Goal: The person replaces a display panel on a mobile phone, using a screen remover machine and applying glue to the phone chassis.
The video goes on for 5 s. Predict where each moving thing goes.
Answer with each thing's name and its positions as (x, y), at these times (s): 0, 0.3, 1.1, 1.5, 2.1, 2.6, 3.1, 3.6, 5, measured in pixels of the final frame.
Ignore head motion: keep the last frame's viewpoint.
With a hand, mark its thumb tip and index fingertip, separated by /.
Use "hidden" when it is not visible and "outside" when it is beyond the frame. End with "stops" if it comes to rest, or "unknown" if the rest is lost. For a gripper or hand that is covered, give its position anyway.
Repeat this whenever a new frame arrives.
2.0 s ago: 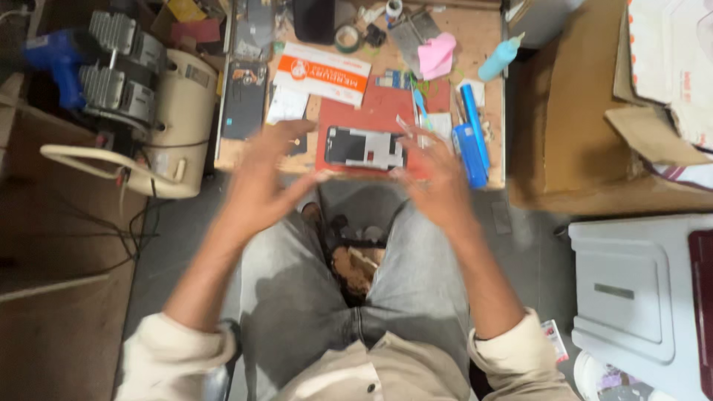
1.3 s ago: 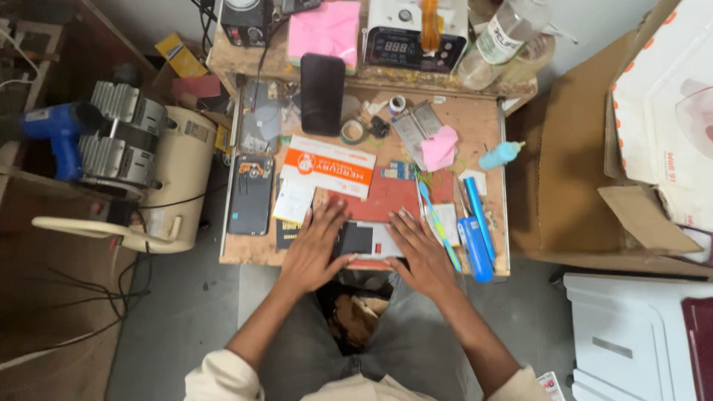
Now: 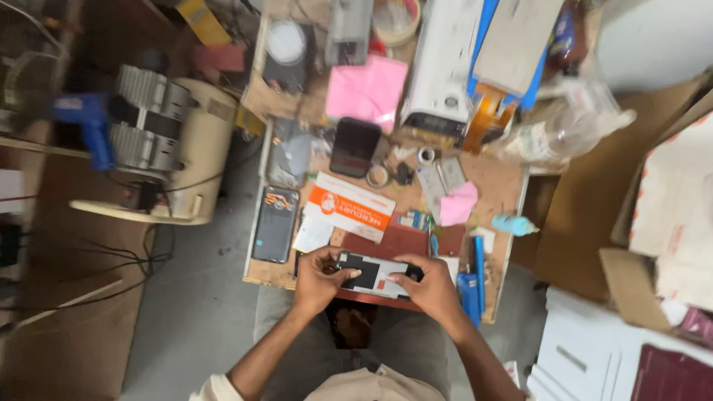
black and silver phone chassis: (378, 277) (348, 303) outside outside (76, 223) (109, 239) (100, 238) (78, 241) (90, 262)
left hand: (359, 271)/(354, 258) (333, 298)/(328, 282) unknown
right hand: (389, 278)/(395, 262) (354, 306)/(362, 272) outside outside (59, 212)/(95, 188) (105, 237)/(126, 206) (95, 238)/(116, 212) (71, 239)/(94, 214) (99, 228)/(128, 220)

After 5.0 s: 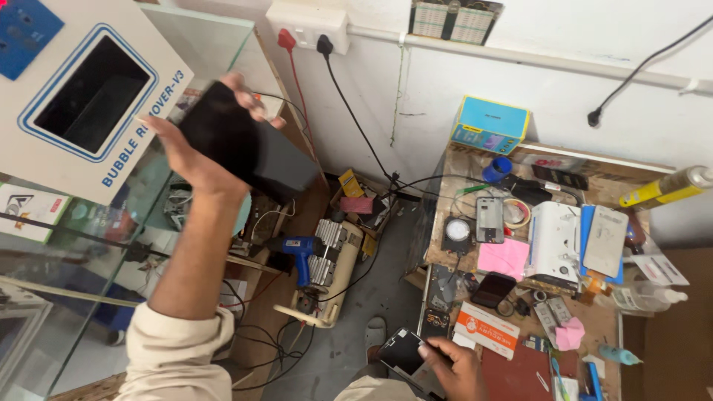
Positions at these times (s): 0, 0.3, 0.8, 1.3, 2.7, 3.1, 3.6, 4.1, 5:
black and silver phone chassis: (414, 365) (439, 392) outside outside outside outside outside outside outside
phone display panel with flex cable: (247, 143) (343, 199) (500, 308) (562, 358) outside outside outside outside outside
left hand: (141, 124)/(235, 90) (253, 158)/(342, 141) (417, 252)/(499, 240) (557, 352)/(566, 315) outside outside outside outside outside
right hand: (424, 348)/(425, 342) (460, 347)/(444, 348) (546, 364)/(520, 350) (596, 383)/(584, 395) outside outside outside outside outside

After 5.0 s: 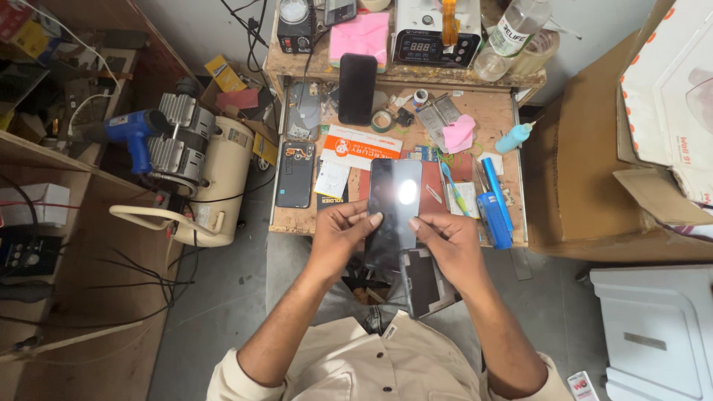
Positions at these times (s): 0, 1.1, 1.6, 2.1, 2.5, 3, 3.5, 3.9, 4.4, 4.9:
black and silver phone chassis: (430, 282) (425, 323) (436, 317) (441, 321) (423, 292) (402, 257) (404, 285) (418, 291) (408, 300) (388, 303)
phone display panel with flex cable: (393, 214) (350, 229) (356, 223) (367, 152) (382, 147) (375, 158) stops
left hand: (380, 216)/(385, 204) (352, 242)/(377, 223) (363, 246)/(371, 221) (355, 162)/(371, 135) (360, 151)/(374, 129) (367, 230)/(366, 210) (385, 258)/(388, 243) (402, 262)/(402, 250) (398, 277)/(397, 262) (378, 281)/(371, 276)
right hand: (413, 224)/(409, 230) (403, 267)/(383, 256) (423, 267)/(403, 263) (433, 275)/(418, 274) (417, 227)/(411, 224) (393, 228)/(379, 211) (423, 287)/(424, 257) (436, 296)/(437, 265) (426, 305)/(421, 291) (404, 310)/(403, 283)

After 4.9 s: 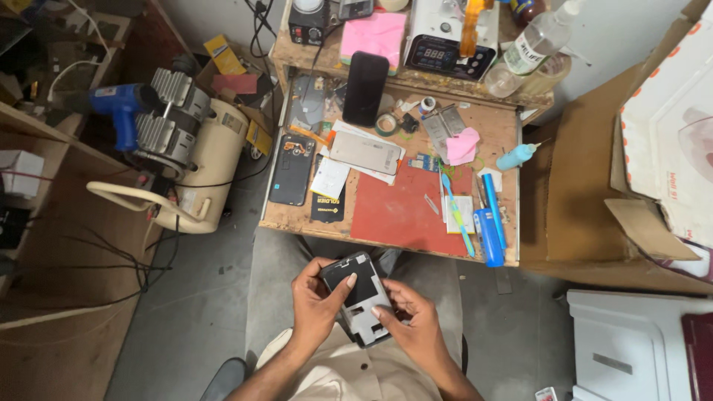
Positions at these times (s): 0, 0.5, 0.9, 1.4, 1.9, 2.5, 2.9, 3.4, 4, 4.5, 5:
black and silver phone chassis: (361, 300) (376, 279) (388, 258) (394, 228) stops
small metal blade: hidden hidden hidden hidden hidden (395, 76) (413, 183) (397, 267) (382, 304) (390, 308) (478, 256)
left hand: (352, 276)/(345, 271) (362, 263)/(351, 257) (361, 258)/(356, 238) (368, 157)/(363, 150) outside (389, 78)/(387, 82) (409, 184)/(406, 188) (393, 266)/(387, 270) (376, 302)/(374, 304) (390, 303)/(386, 308) (377, 283)/(372, 285)
right hand: (375, 308)/(377, 281) (372, 312)/(397, 249) (396, 285)/(405, 236) (405, 245)/(406, 208) (398, 240)/(405, 204) (424, 209)/(432, 185) (424, 196)/(432, 173) (405, 282)/(408, 274) (387, 314)/(393, 308) (394, 314)/(404, 312) (481, 261)/(482, 255)

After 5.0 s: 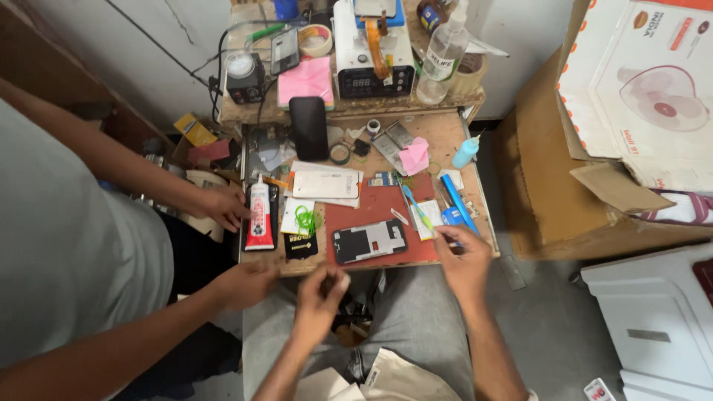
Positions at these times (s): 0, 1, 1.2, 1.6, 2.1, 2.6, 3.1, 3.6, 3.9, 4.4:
black and silver phone chassis: (370, 242) (370, 242) (370, 242) (373, 236) (359, 274) (363, 301) (358, 305) stops
small metal blade: (433, 231) (385, 223) (383, 227) (382, 230) (378, 258) (340, 262) (328, 262) (333, 267) stops
left hand: (347, 276)/(344, 280) (347, 209)/(348, 204) (354, 215)/(346, 209) (353, 259)/(337, 218) (335, 259)/(341, 231) (336, 271)/(332, 265) (329, 276)/(328, 271) stops
right hand: (437, 234)/(436, 229) (385, 225)/(384, 222) (384, 228)/(384, 226) (384, 231)/(384, 229) (382, 256)/(380, 249) (347, 263)/(345, 255) (338, 265)/(331, 258) (338, 266)/(338, 259) stops

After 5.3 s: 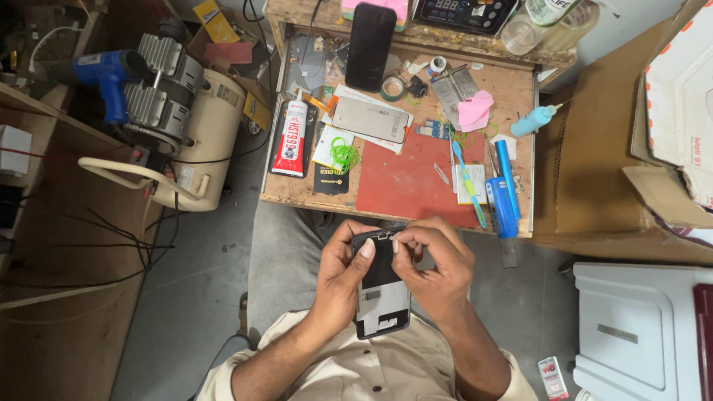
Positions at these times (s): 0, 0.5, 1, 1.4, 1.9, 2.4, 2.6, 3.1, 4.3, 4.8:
black and silver phone chassis: (381, 283) (382, 284) (381, 286) (381, 287) (381, 281) (382, 283) (383, 283) (393, 314) (386, 301) (344, 298)
small metal blade: (394, 239) (391, 240) (386, 240) (389, 240) (392, 234) (393, 239) (386, 234) (446, 261) (390, 261) (461, 254)
left hand: (372, 244)/(379, 238) (374, 246)/(381, 238) (373, 247)/(382, 238) (373, 246)/(381, 236) (373, 243)/(379, 231) (375, 244)/(382, 234) (375, 243)/(382, 233) (377, 259)/(388, 253) (381, 265)/(388, 254) (330, 256)/(338, 243)
right hand: (398, 240)/(404, 233) (395, 239)/(401, 234) (392, 239)/(397, 235) (393, 239)/(399, 234) (395, 235)/(401, 227) (394, 235)/(402, 230) (393, 236)/(400, 232) (448, 263)/(454, 256) (398, 257)/(405, 255) (460, 251)/(459, 256)

